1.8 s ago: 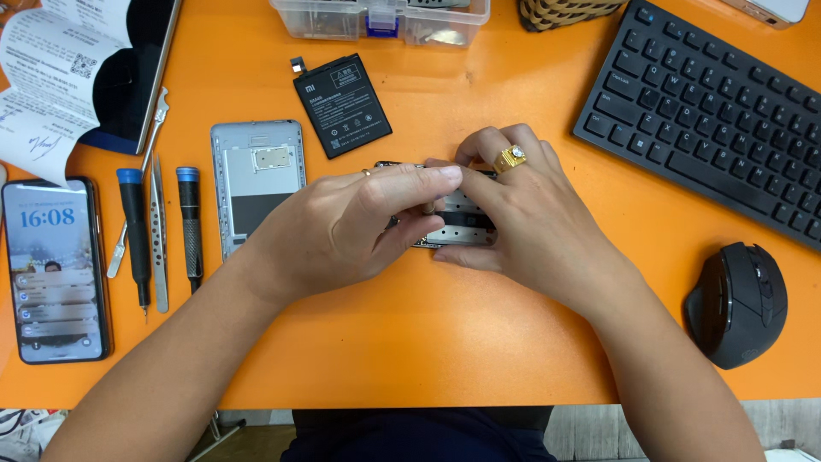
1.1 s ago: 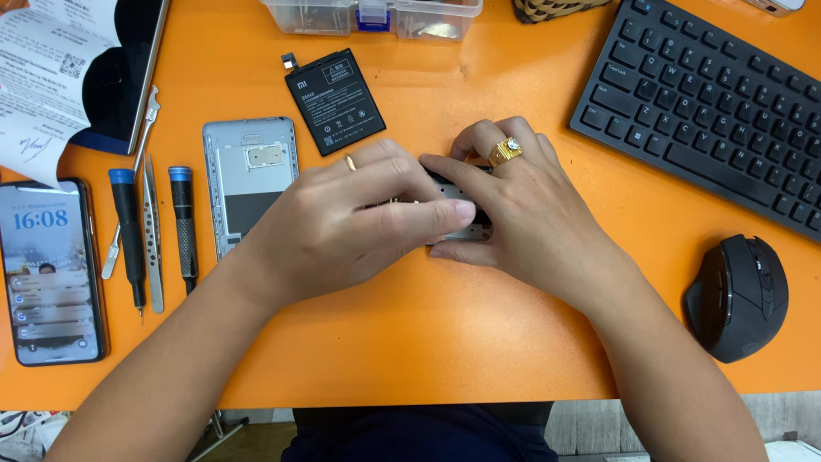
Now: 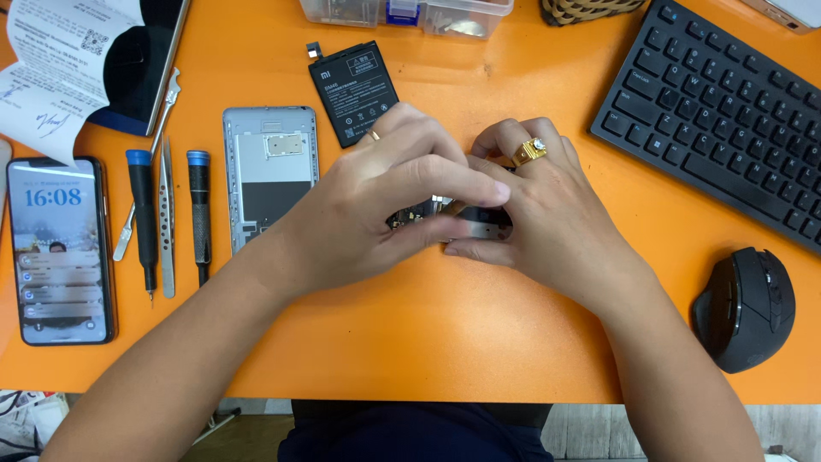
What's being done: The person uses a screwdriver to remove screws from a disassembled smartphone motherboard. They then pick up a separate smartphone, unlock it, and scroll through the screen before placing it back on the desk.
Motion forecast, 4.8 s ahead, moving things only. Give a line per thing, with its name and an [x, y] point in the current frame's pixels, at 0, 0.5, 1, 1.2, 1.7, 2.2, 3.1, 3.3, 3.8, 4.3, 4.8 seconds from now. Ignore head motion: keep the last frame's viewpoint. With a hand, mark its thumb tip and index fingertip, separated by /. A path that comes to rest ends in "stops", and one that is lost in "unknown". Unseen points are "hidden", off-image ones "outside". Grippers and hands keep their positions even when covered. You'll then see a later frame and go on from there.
gold precision screwdriver: [453, 208] [385, 154] [317, 100] [290, 78] [245, 56] [260, 44] [407, 153] stops
left hand: [462, 209]/[493, 200] [460, 212]/[501, 203] [431, 182]/[456, 136] [318, 117]/[312, 38] [265, 70]/[248, 2] [288, 57]/[252, 6] [414, 164]/[401, 98] [419, 167]/[402, 100] [416, 164]/[397, 102] [414, 165]/[379, 103] [414, 169]/[375, 107]
right hand: [442, 252]/[453, 182] [445, 250]/[448, 185] [451, 247]/[454, 170] [453, 243]/[446, 150] [453, 237]/[445, 148] [452, 239]/[445, 149] [424, 209]/[437, 196] [425, 203]/[440, 200] [427, 202]/[445, 200] [432, 200]/[451, 200] [433, 199]/[453, 201]

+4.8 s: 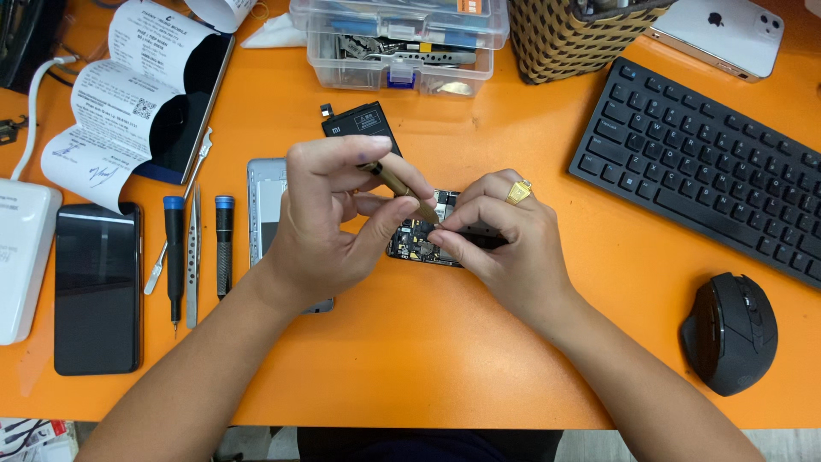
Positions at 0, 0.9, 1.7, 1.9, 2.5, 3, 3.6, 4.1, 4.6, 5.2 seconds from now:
left hand: [410, 205]/[377, 158] [403, 205]/[367, 152] [399, 202]/[354, 151] [405, 206]/[363, 150] [405, 207]/[361, 151] [412, 217]/[398, 166] [427, 239]/[431, 223] [428, 234]/[433, 221] [427, 235]/[438, 224] [435, 247]/[444, 237]
right hand: [430, 231]/[447, 233] [429, 233]/[448, 232] [427, 233]/[452, 232] [428, 233]/[451, 231] [427, 235]/[452, 233] [427, 232]/[451, 231] [420, 251]/[427, 200] [421, 250]/[427, 200] [420, 249]/[428, 201] [415, 250]/[430, 207]

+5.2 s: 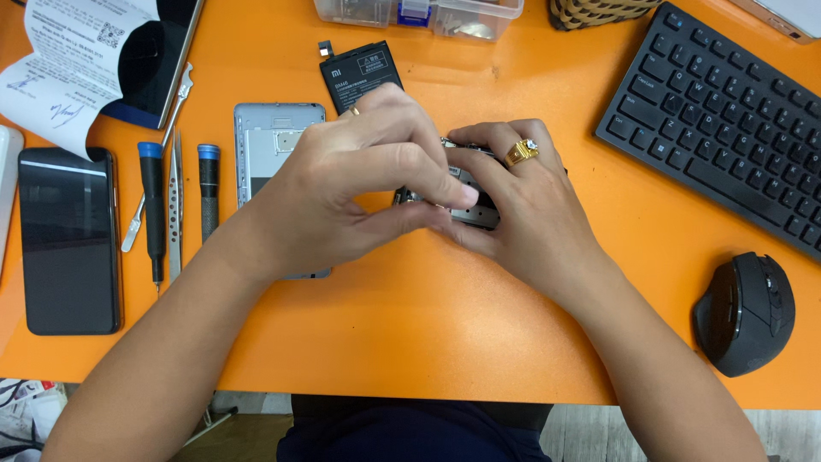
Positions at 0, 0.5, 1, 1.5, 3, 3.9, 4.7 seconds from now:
disassembled phone with exposed motherboard: [478, 191] [478, 193] [477, 194] [477, 194] [476, 193] [465, 226] [456, 237]
left hand: [454, 210]/[466, 199] [450, 203]/[454, 192] [448, 203]/[453, 194] [450, 218]/[449, 206] [465, 239]/[471, 223] [448, 292]/[462, 292] [185, 189]/[187, 137]
right hand: [424, 213]/[443, 166] [426, 215]/[439, 163] [426, 219]/[438, 162] [428, 218]/[437, 161] [439, 236]/[457, 177] [424, 269]/[420, 198] [428, 264]/[412, 197]

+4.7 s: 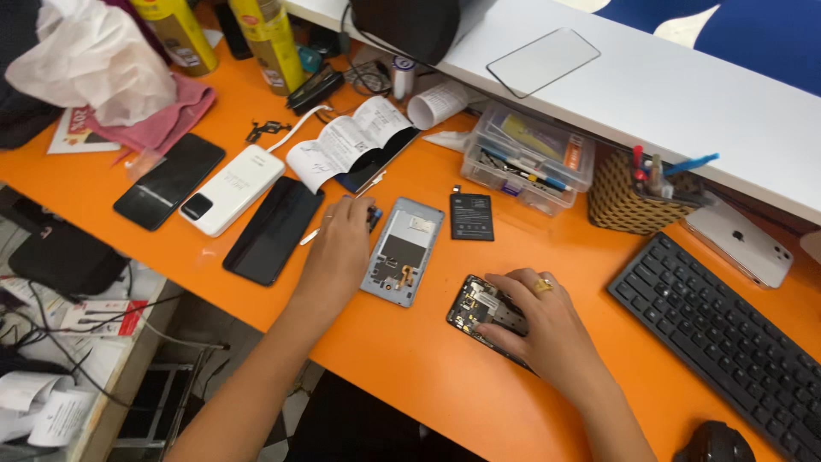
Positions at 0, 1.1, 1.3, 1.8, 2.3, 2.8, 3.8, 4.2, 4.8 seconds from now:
black smartphone with notched screen: [273, 231] [261, 222] [363, 199] [573, 232] [560, 231] stops
left hand: [356, 228]/[372, 204] [255, 226]/[239, 222] [348, 214]/[345, 189] [540, 228]/[548, 220] [532, 225]/[544, 216] [537, 223]/[545, 217] [531, 218]/[547, 217] [533, 218]/[549, 218] [536, 224]/[547, 220]
right hand: [479, 326]/[484, 279] [487, 309]/[498, 270] [507, 293]/[511, 260] [545, 286]/[574, 229] [540, 285]/[561, 232] [542, 288]/[560, 235] [554, 282]/[560, 237] stops

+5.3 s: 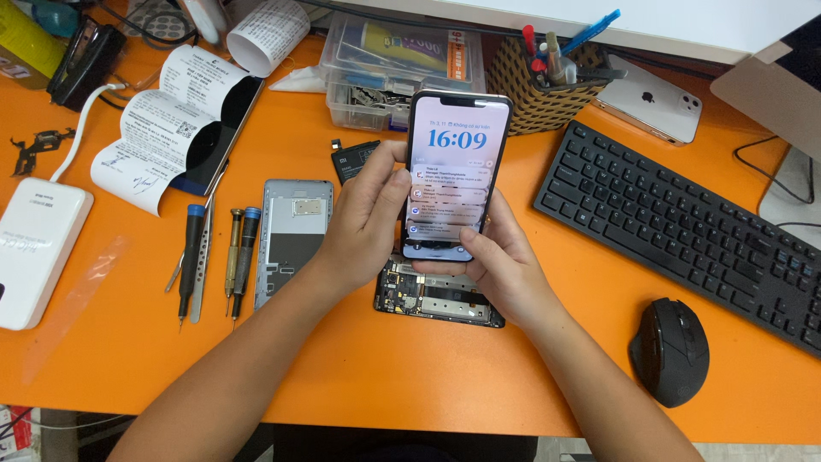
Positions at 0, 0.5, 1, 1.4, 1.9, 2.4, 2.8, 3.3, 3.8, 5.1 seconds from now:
left hand: [400, 169]/[430, 162] [410, 177]/[434, 159] [429, 193]/[432, 159] [405, 175]/[433, 161] [406, 177]/[438, 160] [404, 181]/[435, 163] [406, 183]/[437, 165] stops
right hand: [465, 230]/[457, 175] [467, 231]/[460, 174] [467, 230]/[459, 173] [469, 230]/[458, 176] [478, 225]/[463, 174] [477, 226]/[462, 175] [476, 227]/[463, 176] [478, 223]/[462, 175] [481, 222]/[461, 177] [501, 201]/[449, 183]

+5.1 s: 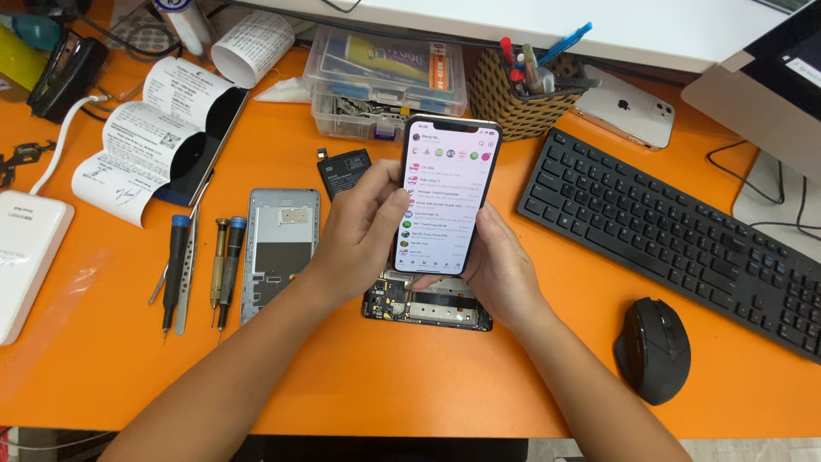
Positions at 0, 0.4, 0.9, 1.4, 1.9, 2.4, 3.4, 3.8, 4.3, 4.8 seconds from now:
left hand: [399, 189]/[423, 181] [389, 181]/[417, 172] [407, 190]/[417, 171] [396, 182]/[420, 174] [390, 182]/[422, 162] [394, 183]/[420, 147] stops
right hand: [487, 204]/[436, 187] [481, 209]/[430, 190] [480, 210]/[433, 190] [480, 211]/[434, 185] [482, 211]/[432, 185] [446, 252]/[438, 192] [444, 252]/[440, 198] stops

